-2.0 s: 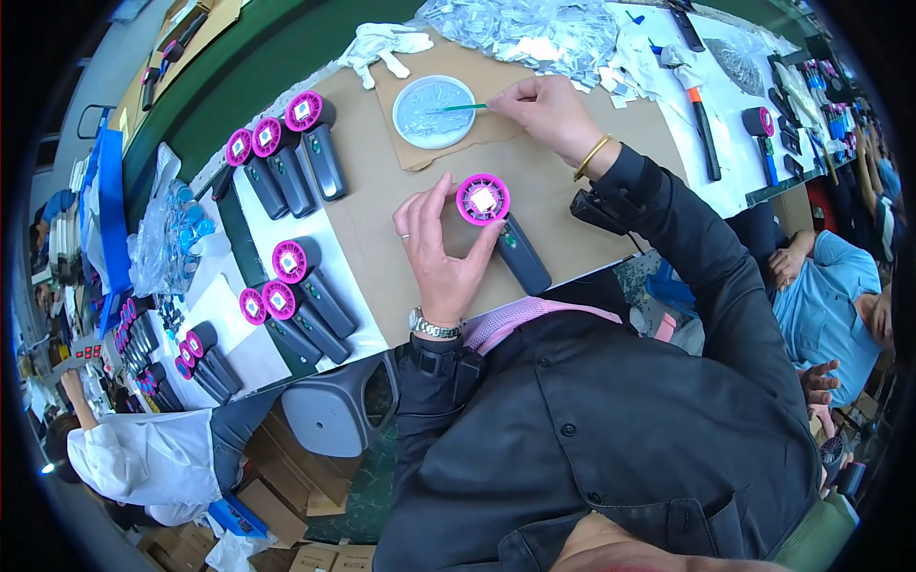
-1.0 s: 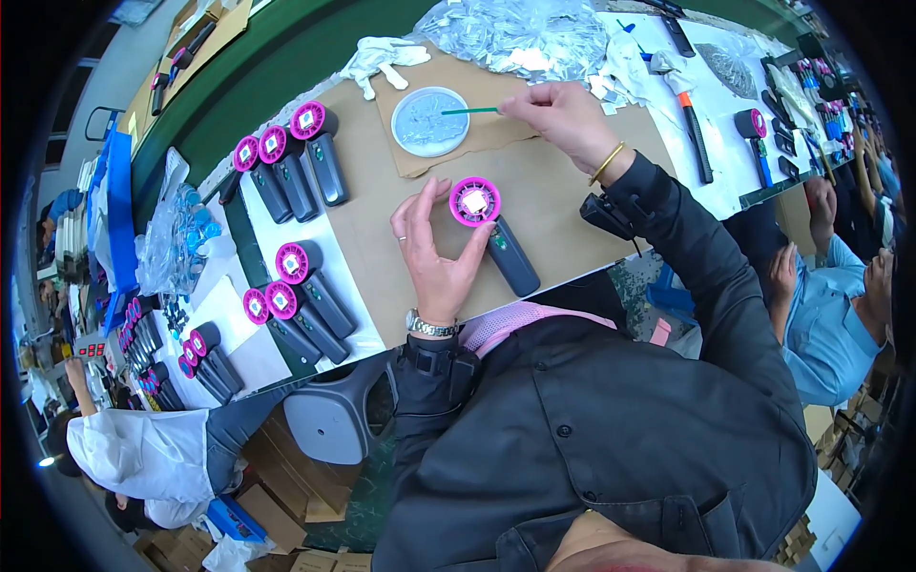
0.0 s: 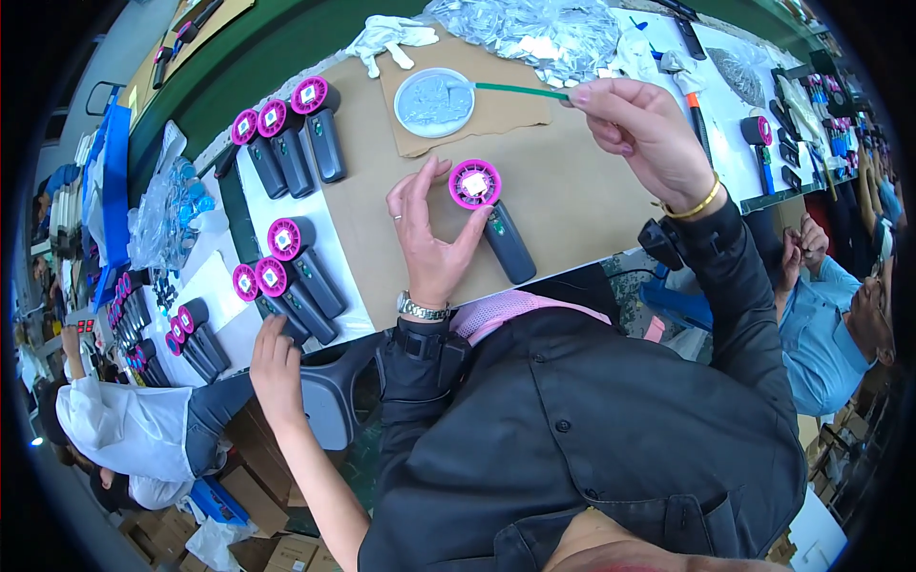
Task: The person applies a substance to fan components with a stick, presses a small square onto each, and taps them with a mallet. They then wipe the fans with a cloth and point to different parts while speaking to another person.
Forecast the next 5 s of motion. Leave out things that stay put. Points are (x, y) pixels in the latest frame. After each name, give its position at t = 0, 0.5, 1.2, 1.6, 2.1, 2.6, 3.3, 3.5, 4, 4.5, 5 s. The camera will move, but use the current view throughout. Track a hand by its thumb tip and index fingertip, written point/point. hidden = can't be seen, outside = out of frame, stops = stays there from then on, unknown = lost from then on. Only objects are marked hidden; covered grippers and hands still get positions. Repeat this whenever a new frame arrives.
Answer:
green applicator stick: (518, 90) (529, 167) (519, 188) (514, 194) (520, 198) (527, 165) (463, 97) (475, 105) (470, 105) (449, 96) (456, 97)
black handheld fan with pink rim: (492, 217) (492, 217) (492, 217) (492, 217) (492, 217) (492, 217) (492, 217) (488, 217) (370, 265) (256, 345) (236, 355)
left hand: (484, 210)/(437, 158) (485, 209)/(437, 157) (484, 208)/(438, 156) (486, 209)/(438, 156) (485, 209)/(438, 156) (486, 209)/(433, 155) (535, 231)/(433, 187) (526, 228)/(425, 184) (404, 265)/(302, 259) (275, 331)/(205, 357) (253, 344)/(200, 373)
right hand: (582, 96)/(566, 103) (588, 164)/(576, 171) (569, 200)/(562, 185) (579, 223)/(558, 210) (579, 220)/(565, 209) (576, 178)/(567, 170) (497, 115)/(487, 101) (500, 99)/(491, 86) (503, 136)/(501, 146) (462, 83)/(465, 123) (472, 89)/(485, 136)

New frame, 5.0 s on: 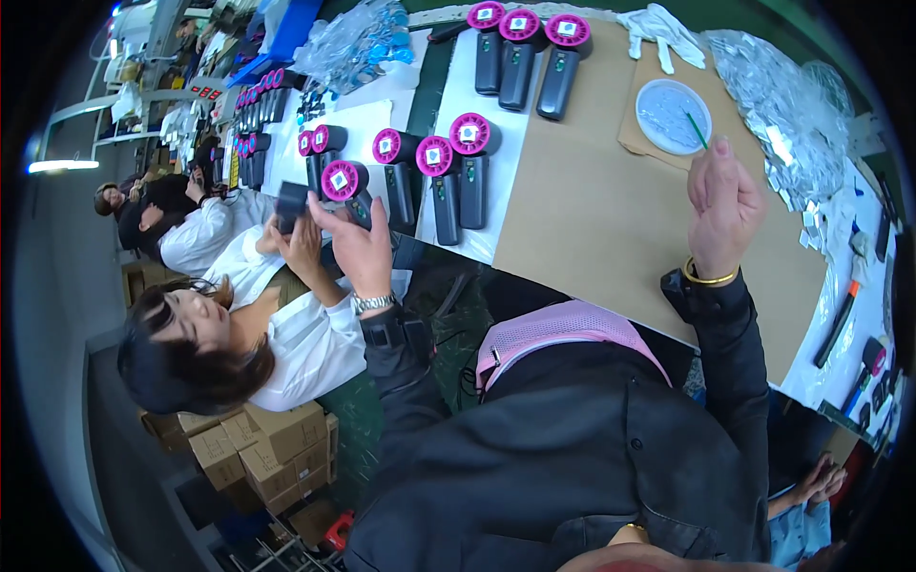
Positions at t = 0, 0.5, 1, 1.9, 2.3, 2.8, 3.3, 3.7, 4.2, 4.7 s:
green applicator stick: (697, 132) (696, 130) (713, 144) stops
black handheld fan with pink rim: (353, 199) (362, 164) (354, 180) (354, 180) (354, 180) (354, 180) (354, 180) (354, 180) hidden hidden
left hand: (376, 199)/(308, 193) (377, 169)/(323, 154) (448, 206)/(446, 185) (589, 357)/(598, 337) (591, 311)/(592, 309) (613, 318)/(603, 320) (551, 318)/(560, 344) (509, 304)/(514, 337) (562, 249)/(562, 268) (603, 223)/(598, 238)
right hand: (723, 143)/(705, 188) (713, 157)/(707, 206) (550, 323)/(582, 305) (562, 391)/(573, 379) (622, 316)/(636, 322) (652, 279)/(663, 290) (698, 290)/(680, 299) (652, 281)/(654, 276) (650, 292)/(662, 310) (656, 290)/(665, 309)

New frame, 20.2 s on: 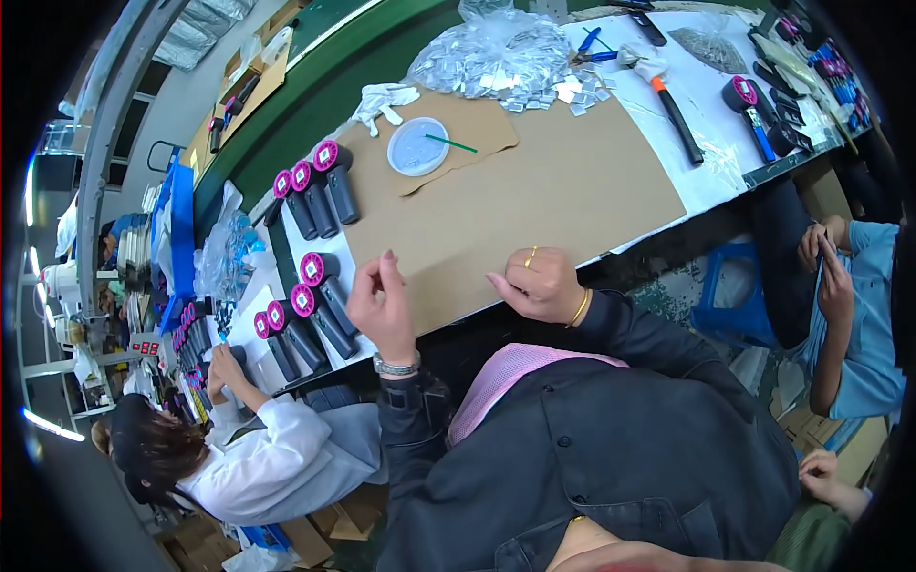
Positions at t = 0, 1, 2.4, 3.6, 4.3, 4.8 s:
white cloth glove: (382, 103) (328, 106) (532, 234) (521, 197) (479, 175) (456, 188)
left hand: (386, 256)/(390, 261) (325, 124)/(319, 118) (478, 252)/(470, 236) (437, 253)/(442, 244) (447, 258)/(448, 257) (442, 259)/(447, 265)
right hand: (495, 277)/(526, 287) (487, 281)/(511, 286) (582, 209)/(503, 233) (529, 197)/(517, 182) (495, 206)/(481, 189) (496, 210)/(479, 192)

